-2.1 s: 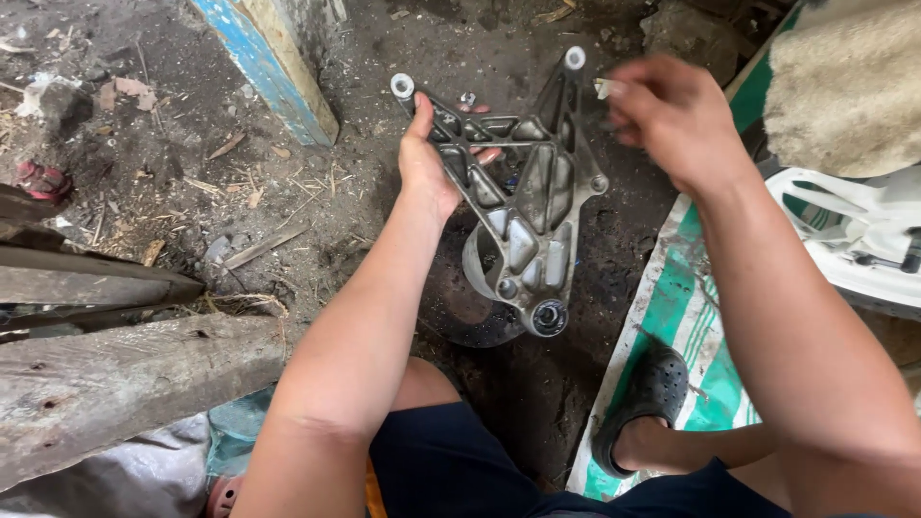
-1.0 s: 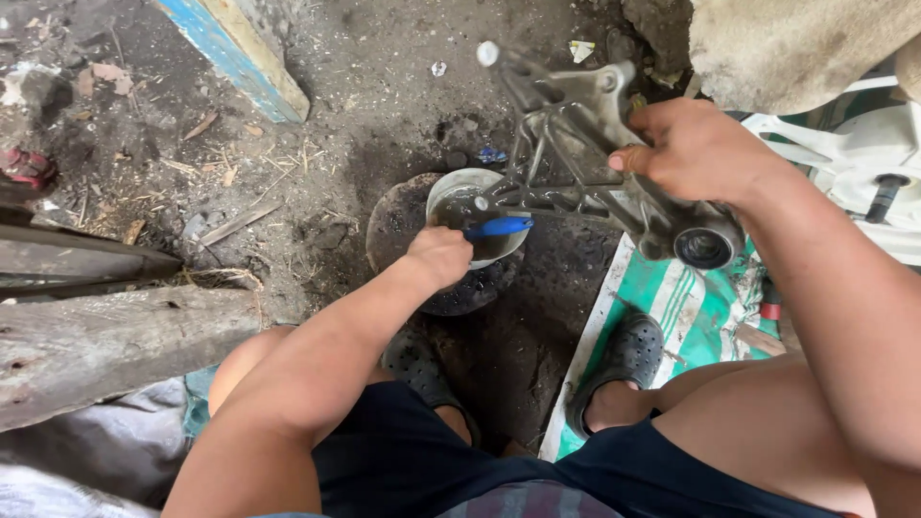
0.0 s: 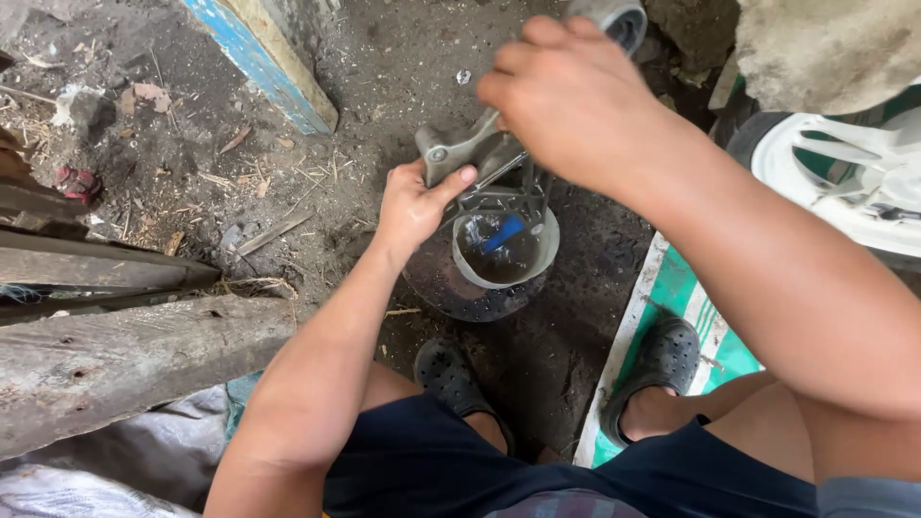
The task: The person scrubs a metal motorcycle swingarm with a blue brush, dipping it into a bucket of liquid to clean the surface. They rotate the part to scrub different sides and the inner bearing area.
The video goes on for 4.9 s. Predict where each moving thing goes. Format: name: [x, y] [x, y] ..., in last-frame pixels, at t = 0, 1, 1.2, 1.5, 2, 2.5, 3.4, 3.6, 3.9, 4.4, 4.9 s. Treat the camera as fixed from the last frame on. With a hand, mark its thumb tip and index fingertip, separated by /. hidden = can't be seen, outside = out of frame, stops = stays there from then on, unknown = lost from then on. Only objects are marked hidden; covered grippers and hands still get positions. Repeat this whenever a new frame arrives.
metal motorcycle swingarm: [497, 144] [418, 103] [416, 106] [403, 100] [416, 109] [410, 112] [435, 92] [479, 55] [521, 62] [506, 125] [430, 164]
blue scrub brush: [502, 235] [533, 257] [536, 270] [510, 262] [520, 265] stops
left hand: [471, 173]/[463, 187] [405, 133]/[405, 155] [396, 137]/[399, 159] [389, 129]/[390, 145] [411, 144]/[407, 162] [400, 144]/[397, 158] [424, 132]/[430, 147] [460, 104]/[477, 123] [478, 121]/[487, 123] [372, 140]/[435, 140] [351, 115]/[371, 119]
right hand: [508, 117]/[509, 110] [516, 247]/[525, 255] [502, 274]/[521, 274] [497, 244]/[503, 252] [510, 229]/[512, 236] [510, 182]/[503, 189] [497, 168]/[500, 182] [479, 126]/[477, 130] [543, 175]/[572, 183] [576, 126]/[557, 129] [517, 219]/[519, 199]

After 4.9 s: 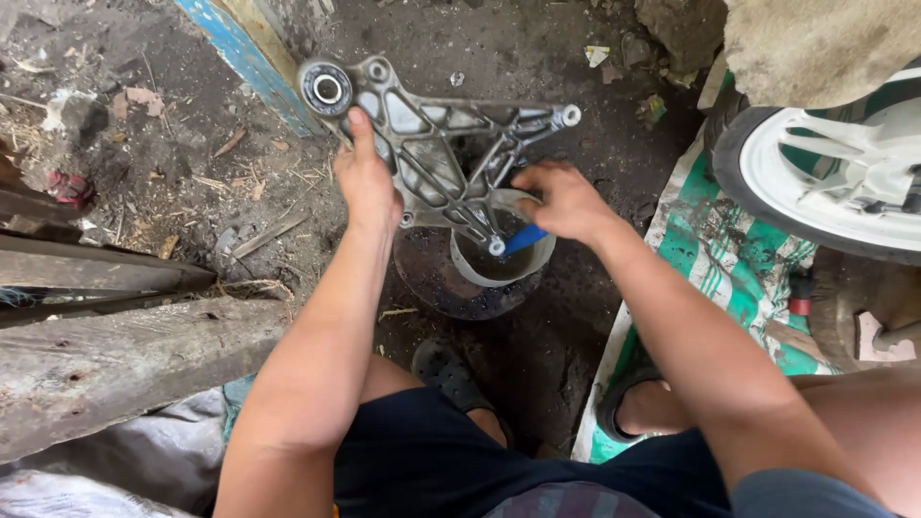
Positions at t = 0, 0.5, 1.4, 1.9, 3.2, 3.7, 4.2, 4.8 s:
metal motorcycle swingarm: [432, 151] [468, 168] [465, 184] [459, 188] [470, 186] [467, 187] [468, 183] [476, 185]
blue scrub brush: [524, 239] [515, 251] [560, 213] [507, 140] [544, 155] [550, 172] [565, 166] [545, 151]
left hand: [355, 101]/[372, 108] [429, 134]/[435, 142] [425, 131]/[413, 139] [445, 140]/[429, 145] [447, 163]/[431, 152] [449, 164]/[431, 156] [445, 151]/[430, 153] [458, 156]/[442, 151]
right hand: [515, 207]/[517, 187] [538, 253]/[538, 245] [600, 236]/[596, 229] [506, 198]/[515, 207] [522, 206]/[536, 216] [544, 205]/[560, 207] [568, 199]/[585, 203] [528, 190]/[545, 195]

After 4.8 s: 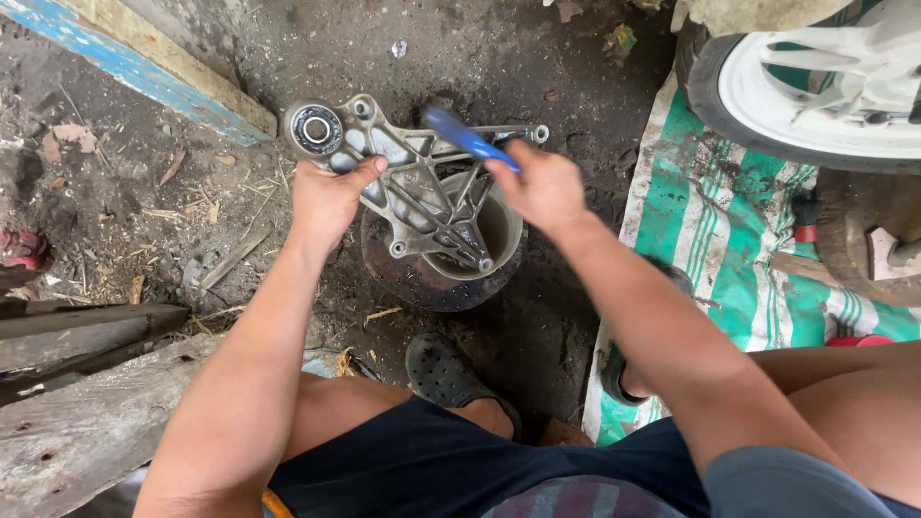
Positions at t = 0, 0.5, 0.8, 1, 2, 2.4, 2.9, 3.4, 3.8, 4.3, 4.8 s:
metal motorcycle swingarm: [420, 178] [421, 178] [418, 178] [419, 177] [423, 169] [423, 171] [426, 174] [426, 171] [431, 170] [430, 161] [437, 161]
blue scrub brush: [471, 141] [502, 133] [543, 135] [505, 142] [487, 164] [508, 166] [464, 168] [471, 174] [493, 201] [454, 198] [482, 212]
left hand: [393, 152]/[375, 148] [396, 159]/[379, 152] [386, 159]/[369, 148] [390, 159]/[370, 148] [370, 139]/[371, 163] [395, 142]/[384, 156] [400, 138]/[391, 156] [402, 137]/[392, 154] [405, 138]/[394, 152] [380, 110]/[395, 142] [388, 106]/[401, 121]
right hand: [484, 168]/[505, 170] [509, 172]/[529, 182] [546, 172]/[563, 180] [507, 182]/[526, 192] [503, 183]/[526, 183] [528, 183]/[552, 180] [487, 180]/[515, 170] [505, 200]/[531, 202] [520, 214]/[546, 209] [475, 200]/[495, 193] [510, 212]/[533, 204]

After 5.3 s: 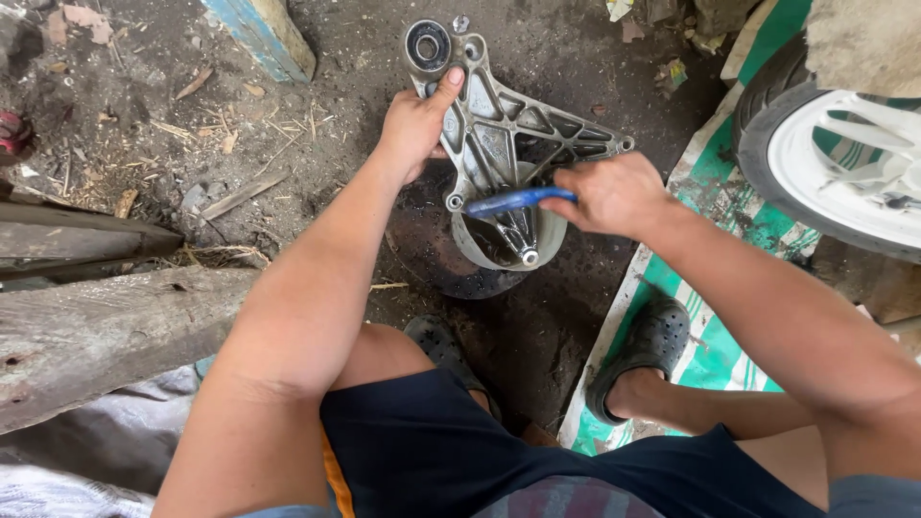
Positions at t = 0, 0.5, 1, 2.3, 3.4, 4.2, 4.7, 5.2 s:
metal motorcycle swingarm: [497, 141] [493, 139] [487, 141] [481, 147] [462, 158] [451, 112] [437, 95] [477, 128]
blue scrub brush: [518, 200] [509, 186] [491, 196] [519, 216] [560, 221] [535, 217] [551, 214] [568, 211]
left hand: [461, 69]/[458, 96] [457, 72]/[460, 104] [453, 93]/[444, 103] [446, 89]/[432, 108] [406, 111]/[401, 131] [371, 51]/[385, 46] [360, 37]/[370, 30] [434, 68]/[441, 64]
right hand: [544, 207]/[569, 205] [535, 194]/[560, 199] [515, 208]/[540, 202] [544, 233]/[570, 236] [590, 254]/[609, 258] [578, 235]/[573, 237] [514, 254]/[519, 255] [609, 232]/[591, 198]

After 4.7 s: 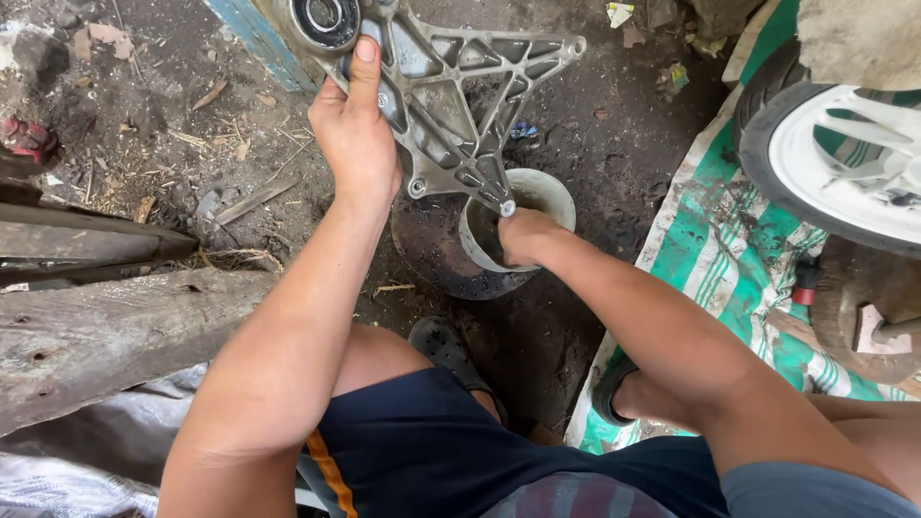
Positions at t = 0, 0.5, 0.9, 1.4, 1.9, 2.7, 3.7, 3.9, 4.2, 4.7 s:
metal motorcycle swingarm: [439, 98] [479, 130] [483, 134] [486, 139] [491, 142] [488, 146] [485, 145] [490, 139] [486, 146] [494, 143]
blue scrub brush: [552, 213] [568, 209] [513, 211] [511, 207] [510, 185] [480, 224] [508, 236] [467, 109] [503, 185] [482, 152]
left hand: [366, 44]/[376, 38] [437, 73]/[443, 70] [433, 75]/[437, 82] [434, 74]/[442, 79] [447, 76]/[449, 79] [414, 61]/[429, 96] [408, 61]/[447, 93] [409, 64]/[453, 99] [406, 67]/[454, 102] [398, 63]/[452, 97]
right hand: [517, 254]/[522, 255] [609, 229]/[591, 196] [552, 215]/[545, 195] [547, 206]/[540, 192] [549, 190]/[549, 177] [501, 282]/[500, 238] [532, 288]/[528, 248] [490, 169]/[487, 125] [536, 233]/[525, 198] [514, 200]/[507, 162]

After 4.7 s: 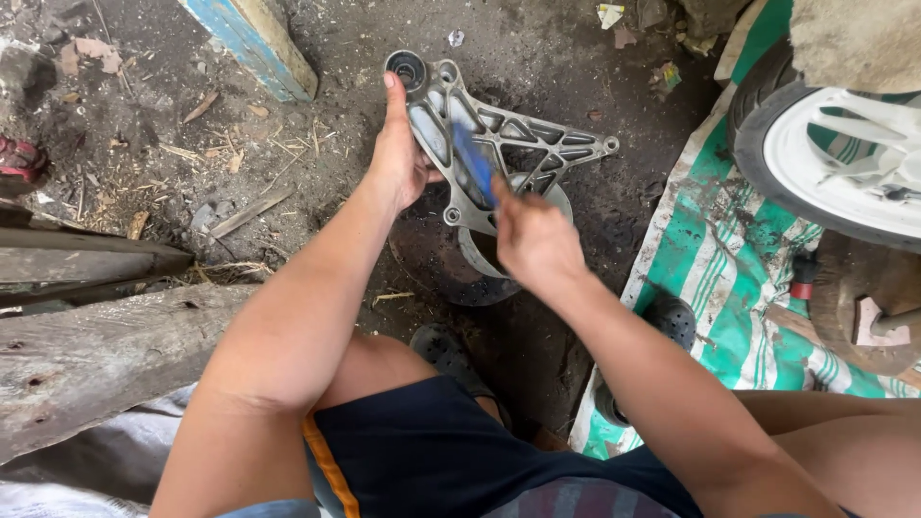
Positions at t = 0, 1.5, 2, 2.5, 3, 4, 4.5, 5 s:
blue scrub brush: [475, 161] [484, 148] [503, 147] [492, 122] [491, 101] [487, 113] [520, 130] [565, 141]
left hand: [388, 75]/[443, 105] [438, 94]/[425, 112] [455, 134]/[434, 118] [454, 133]/[434, 119] [453, 133]/[432, 120] [452, 137]/[431, 121] [458, 139]/[436, 121] [457, 143]/[437, 125]
right hand: [508, 208]/[500, 170] [513, 200]/[500, 170] [527, 200]/[519, 168] [513, 174]/[504, 145] [513, 159]/[504, 124] [534, 138]/[515, 122] [564, 147]/[545, 134] [614, 157]/[589, 144]

